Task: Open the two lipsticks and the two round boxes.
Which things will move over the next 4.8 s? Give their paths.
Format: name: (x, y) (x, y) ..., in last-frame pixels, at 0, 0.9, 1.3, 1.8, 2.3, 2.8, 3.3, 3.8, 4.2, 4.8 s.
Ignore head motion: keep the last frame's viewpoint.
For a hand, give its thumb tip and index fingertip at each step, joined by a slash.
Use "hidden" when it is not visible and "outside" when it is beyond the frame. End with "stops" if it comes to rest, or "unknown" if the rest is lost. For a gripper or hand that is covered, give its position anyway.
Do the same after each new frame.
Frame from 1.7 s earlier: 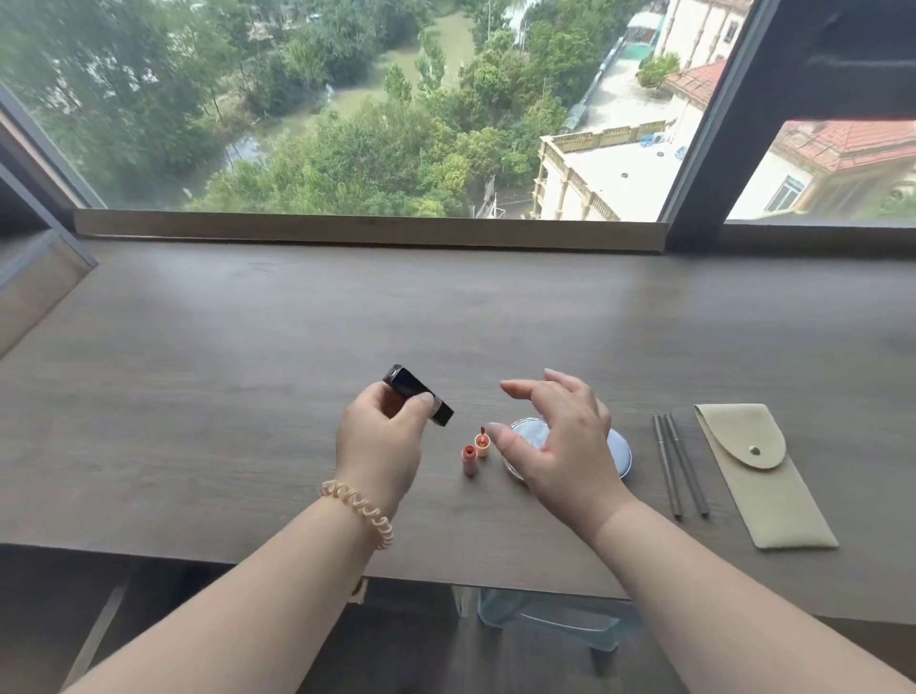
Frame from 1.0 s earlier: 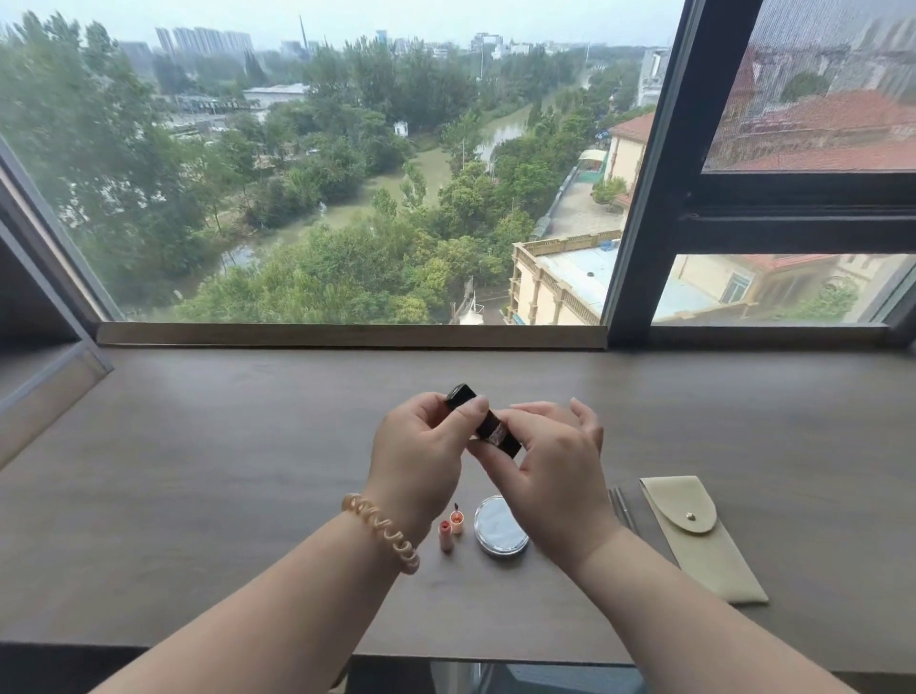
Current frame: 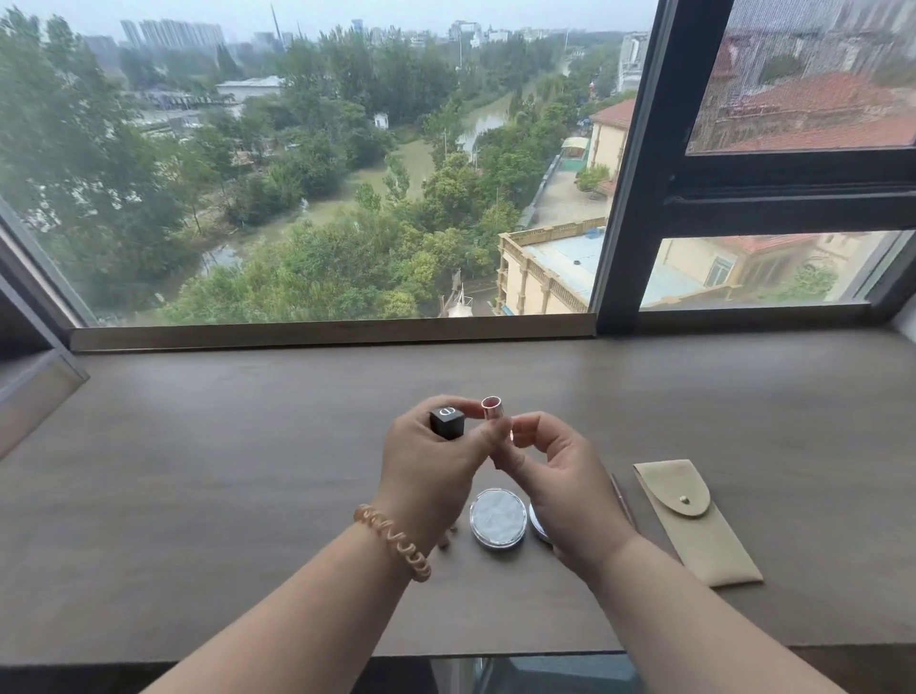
red lipstick with black and silver base: (495, 424) (442, 445) (398, 486) (422, 502) stops
black lipstick cap: (447, 422) (395, 427) (365, 485) (399, 508) (397, 513) (403, 528) (412, 533) stops
round compact with clear lid and black puff: (498, 518) (498, 518) (498, 518) (498, 518) (493, 517) (505, 499) (516, 478) (521, 442) (558, 446) (533, 459)
left hand: (513, 418)/(495, 415) (450, 426)/(443, 425) (405, 481)/(400, 472) (431, 506)/(426, 496) (433, 513)/(419, 491) (412, 534)/(410, 522) (431, 546)/(399, 500) (559, 471)/(521, 422) (568, 438)/(587, 444) (562, 485)/(537, 436)
right hand: (490, 430)/(492, 439) (447, 451)/(448, 421) (469, 475)/(468, 459) (488, 508)/(484, 495) (480, 534)/(494, 482) (482, 517)/(507, 464) (502, 491)/(524, 449) (531, 431)/(515, 439) (576, 484)/(546, 418) (553, 487)/(522, 430)

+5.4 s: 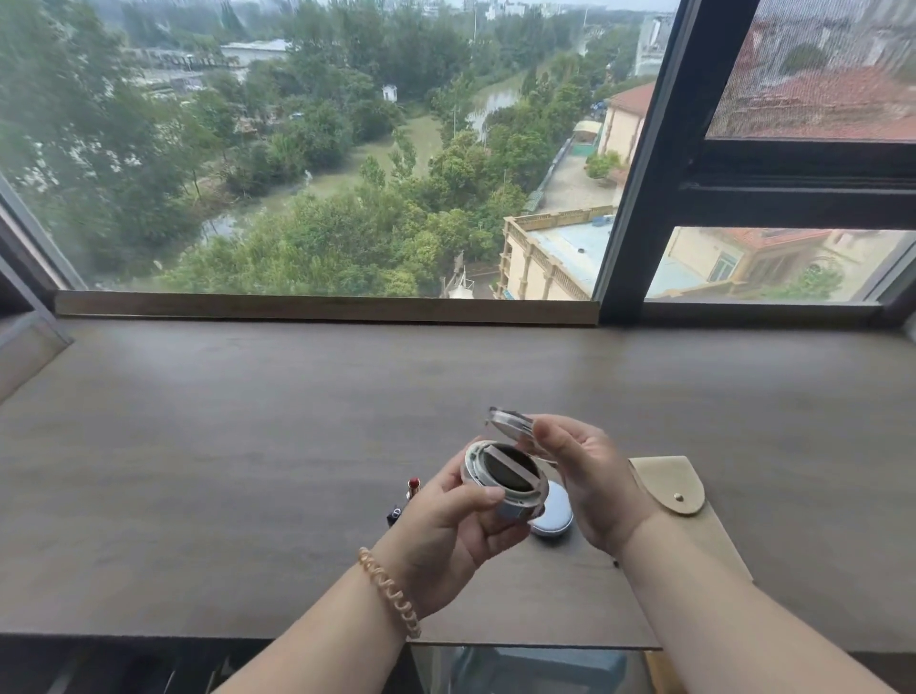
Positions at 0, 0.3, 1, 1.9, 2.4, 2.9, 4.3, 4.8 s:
round compact with clear lid and black puff: (505, 477) (506, 489) (495, 515) (492, 524) (503, 504) stops
round silver-blue compact: (552, 511) (552, 511) (552, 511) (541, 504) (565, 479) (543, 465) (652, 470) (669, 509)
left hand: (515, 499)/(525, 452) (507, 524)/(511, 504) (501, 534)/(494, 534) (496, 535)/(476, 549) (549, 489)/(524, 483) (573, 470)/(560, 444) (666, 462)/(664, 446) (658, 526)/(660, 497)
right hand: (528, 425)/(500, 429) (526, 418)/(501, 439) (560, 446)/(548, 465) (539, 532)/(541, 470) (549, 502)/(556, 458) (550, 485)/(544, 457) (658, 455)/(618, 425) (684, 388)/(688, 431)

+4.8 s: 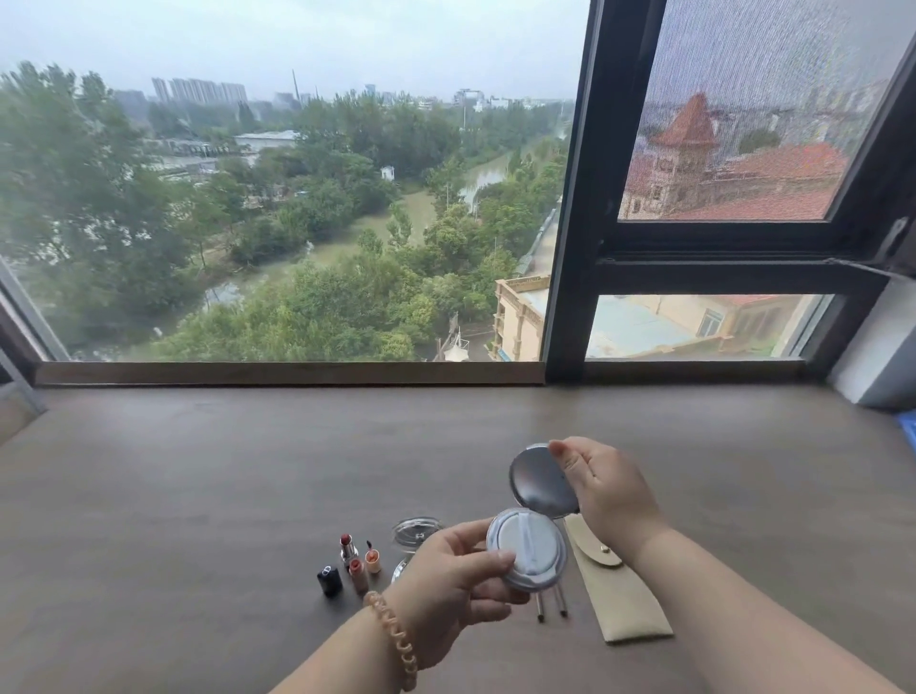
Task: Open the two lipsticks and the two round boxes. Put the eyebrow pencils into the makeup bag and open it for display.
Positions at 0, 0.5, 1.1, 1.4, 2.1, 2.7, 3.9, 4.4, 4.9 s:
round silver-blue compact: (525, 547) (491, 577) (484, 585) (486, 584) (483, 533) stops
gray-brown eyebrow pencil: (540, 605) (540, 605) (540, 605) (525, 559) (579, 464) (596, 465) hidden (541, 541) (550, 562)
gray-brown eyebrow pencil: (560, 598) (560, 598) (560, 598) (560, 598) (560, 598) (560, 598) (560, 598) (560, 598) (565, 535)
left hand: (522, 565)/(530, 538) (482, 597)/(483, 579) (489, 590)/(470, 592) (494, 594)/(483, 584) (567, 489)/(561, 471) (570, 493)/(549, 529) (523, 570)/(511, 549) (527, 560)/(517, 569) (528, 573)/(518, 573)
right hand: (552, 438)/(557, 477) (546, 538)/(549, 546) (527, 584)/(545, 588) (534, 591)/(543, 592) (605, 415)/(605, 435) (564, 446)/(560, 480) (535, 599)/(536, 531) (532, 649)/(530, 580) (555, 597)/(577, 596)

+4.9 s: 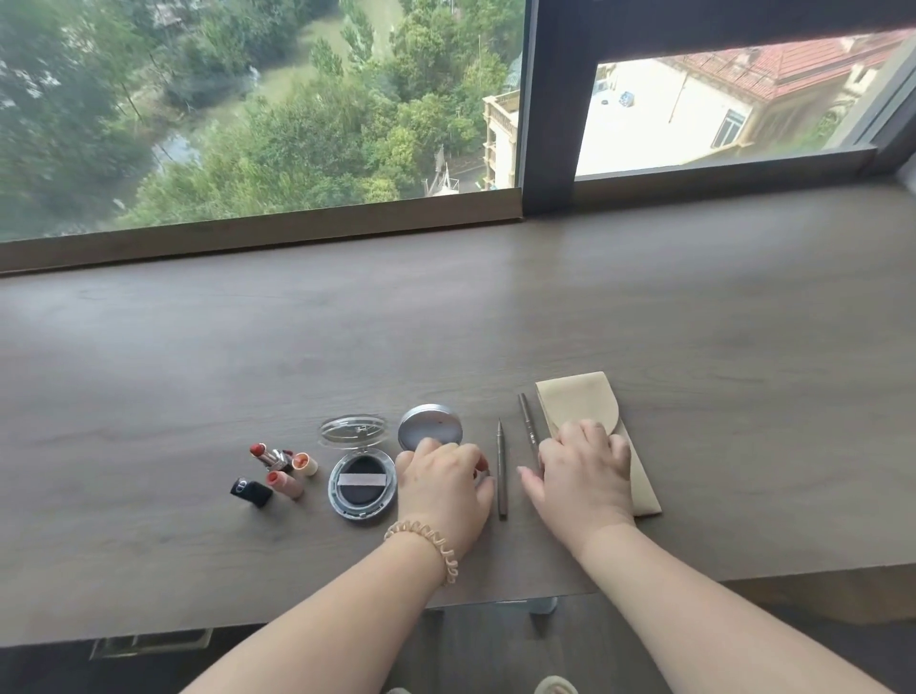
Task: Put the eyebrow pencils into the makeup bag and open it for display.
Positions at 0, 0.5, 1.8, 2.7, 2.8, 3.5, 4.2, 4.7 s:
gray-brown eyebrow pencil: (531, 429) (534, 416) (595, 345) (700, 358) (638, 401) (537, 459) (540, 487) (540, 487)
eyebrow pencil cap: hidden hidden hidden (450, 490) (481, 480) hidden hidden (538, 508)
beige makeup pouch: (593, 422) (593, 422) (593, 422) (593, 422) (593, 422) (593, 422) (618, 460) (656, 440)
left hand: (490, 465)/(479, 463) (486, 463)/(480, 449) (564, 380)/(540, 432) (465, 465)/(454, 492) (492, 473)/(480, 494) (529, 466)/(506, 472) (534, 468)/(518, 443) (551, 441)/(532, 418)
right hand: (526, 482)/(551, 481) (543, 442)/(557, 455) (584, 309)/(572, 344) (688, 345)/(674, 353) (603, 405)/(600, 391) (526, 542)/(529, 469) (579, 440)/(586, 420) (619, 398)/(618, 417)

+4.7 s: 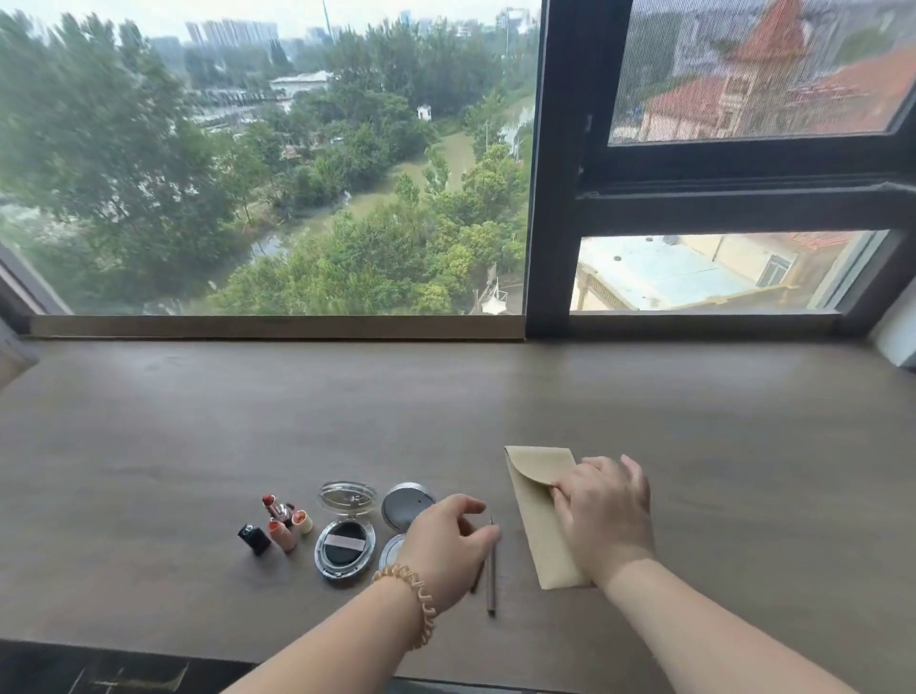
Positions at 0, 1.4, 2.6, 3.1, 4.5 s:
beige makeup pouch: (551, 517) (465, 644) (476, 663) (461, 596) (541, 566)
bunch of makeup brushes: hidden (500, 502) (538, 496) (496, 459) (536, 503)
left hand: (495, 519)/(486, 499) (499, 591)/(512, 547) (511, 616)/(530, 567) (495, 567)/(501, 538) (520, 588)/(511, 573)
right hand: (560, 493)/(560, 511) (527, 455)/(534, 491) (494, 448)/(549, 461) (534, 478)/(544, 484) (562, 550)/(568, 533)

